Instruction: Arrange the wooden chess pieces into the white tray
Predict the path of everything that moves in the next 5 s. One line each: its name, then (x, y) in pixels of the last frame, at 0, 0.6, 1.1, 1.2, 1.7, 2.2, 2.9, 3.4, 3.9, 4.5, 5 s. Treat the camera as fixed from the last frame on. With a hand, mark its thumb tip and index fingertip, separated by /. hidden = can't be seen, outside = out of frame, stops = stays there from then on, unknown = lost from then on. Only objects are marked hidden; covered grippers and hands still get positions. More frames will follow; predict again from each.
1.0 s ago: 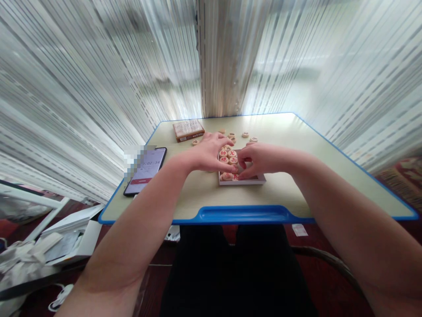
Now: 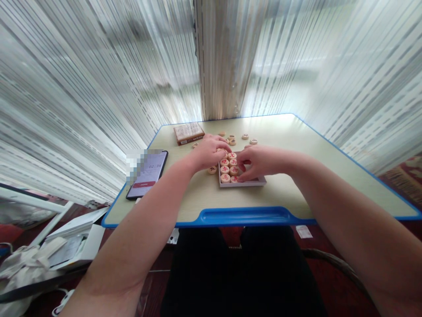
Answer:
left hand: (224, 150)/(230, 154) (221, 149)/(228, 153) (221, 150)/(229, 155) (221, 150)/(229, 156) (211, 146)/(224, 141) (212, 155)/(219, 154) (211, 155)/(216, 152) (220, 144)/(220, 136) (233, 145)/(228, 141) (228, 151)/(231, 148) (227, 150)/(229, 148)
right hand: (239, 179)/(246, 173) (240, 156)/(235, 154) (241, 155)/(235, 155) (241, 155)/(235, 155) (240, 148)/(235, 146) (245, 153)/(237, 153) (245, 149)/(239, 149) (244, 148)/(236, 147) (232, 140)/(231, 145) (241, 167)/(244, 171) (236, 171)/(248, 176)

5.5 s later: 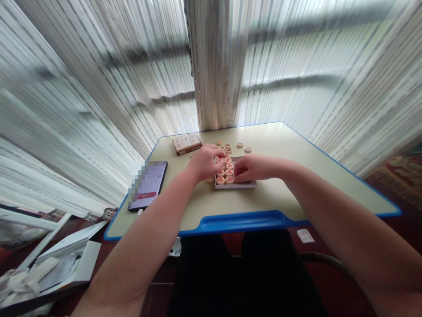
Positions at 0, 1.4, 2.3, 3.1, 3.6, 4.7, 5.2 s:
left hand: (223, 160)/(225, 159) (215, 157)/(221, 158) (218, 162)/(224, 162) (221, 166)/(221, 167) (222, 172)/(222, 172) (218, 165)/(219, 166) (216, 158)/(218, 157)
right hand: (237, 181)/(241, 182) (237, 166)/(234, 167) (232, 164)/(227, 164) (231, 171)/(227, 171) (231, 171)/(226, 172) (236, 165)/(231, 165) (234, 159)/(230, 158)

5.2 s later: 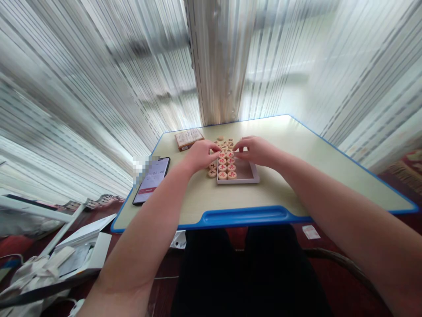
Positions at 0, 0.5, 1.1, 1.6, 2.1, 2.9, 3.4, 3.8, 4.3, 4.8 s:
white tray: (237, 169) (237, 169) (237, 169) (237, 169) (238, 168) (235, 180) stops
left hand: (218, 153)/(220, 152) (218, 150)/(221, 150) (217, 151)/(222, 153) (212, 151)/(221, 148) (211, 155)/(222, 151) (208, 152)/(217, 149) (203, 163)/(211, 154) (206, 182)/(214, 160) (211, 179)/(216, 161) (214, 160)/(215, 154)
right hand: (237, 154)/(233, 153) (234, 159)/(231, 160) (236, 154)/(231, 156) (245, 147)/(238, 148) (248, 154)/(239, 154) (244, 163)/(236, 165) stops

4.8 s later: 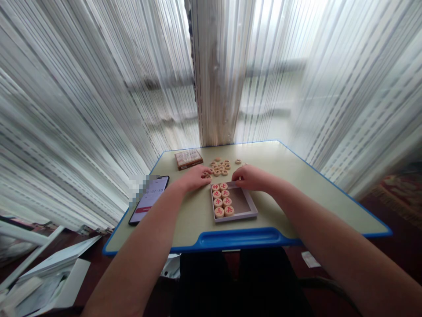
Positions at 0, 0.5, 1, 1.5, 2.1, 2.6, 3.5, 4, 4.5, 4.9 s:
round wooden chess piece: (192, 169) (192, 169) (192, 169) (192, 169) (192, 169) (192, 169) (192, 169) (192, 169) (200, 166) (206, 163)
round wooden chess piece with dark character: hidden hidden hidden hidden hidden (244, 167) (232, 169) stops
left hand: (210, 180)/(212, 175) (213, 178)/(214, 166) (213, 176)/(212, 174) (211, 174)/(217, 168) (212, 166)/(216, 164) (220, 161)/(221, 163) (221, 161)/(224, 165) (220, 158)/(223, 166) (197, 167)/(199, 168) (207, 163)/(210, 164)
right hand: (238, 183)/(233, 185) (238, 183)/(233, 185) (240, 176)/(232, 178) (239, 167)/(233, 164) (241, 167)/(233, 161) (245, 169)/(241, 168) (233, 174)/(234, 174) stops

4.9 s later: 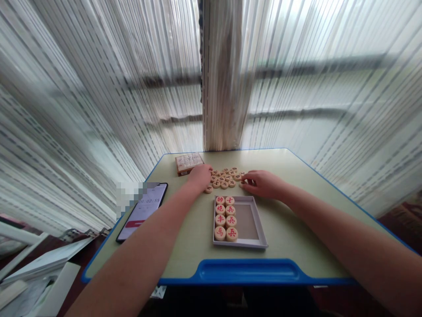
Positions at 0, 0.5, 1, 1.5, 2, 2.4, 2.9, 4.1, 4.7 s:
left hand: (210, 170)/(213, 171) (231, 175)/(231, 169) (217, 171)/(221, 168) (222, 176)/(228, 175) (222, 176)/(226, 174) (221, 174)/(224, 173) (224, 175)/(225, 174) (216, 176)/(221, 175) (223, 175)/(219, 172)

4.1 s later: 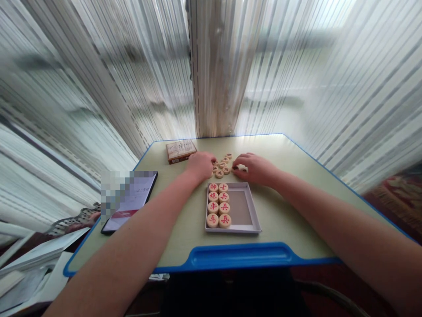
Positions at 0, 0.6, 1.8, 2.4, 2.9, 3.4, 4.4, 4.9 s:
white tray: (232, 207) (232, 207) (232, 207) (230, 207) (225, 193) (230, 189) stops
round wooden chess piece with dark character: (235, 168) (237, 176) (246, 191) (238, 183) (238, 183) (238, 183) (241, 180) (242, 177)
right hand: (234, 170)/(233, 169) (237, 179)/(232, 173) (242, 190)/(237, 191) (256, 235)/(226, 174) (246, 211)/(225, 179) (249, 207)/(231, 178) (239, 187)/(238, 178) (243, 177)/(240, 178)

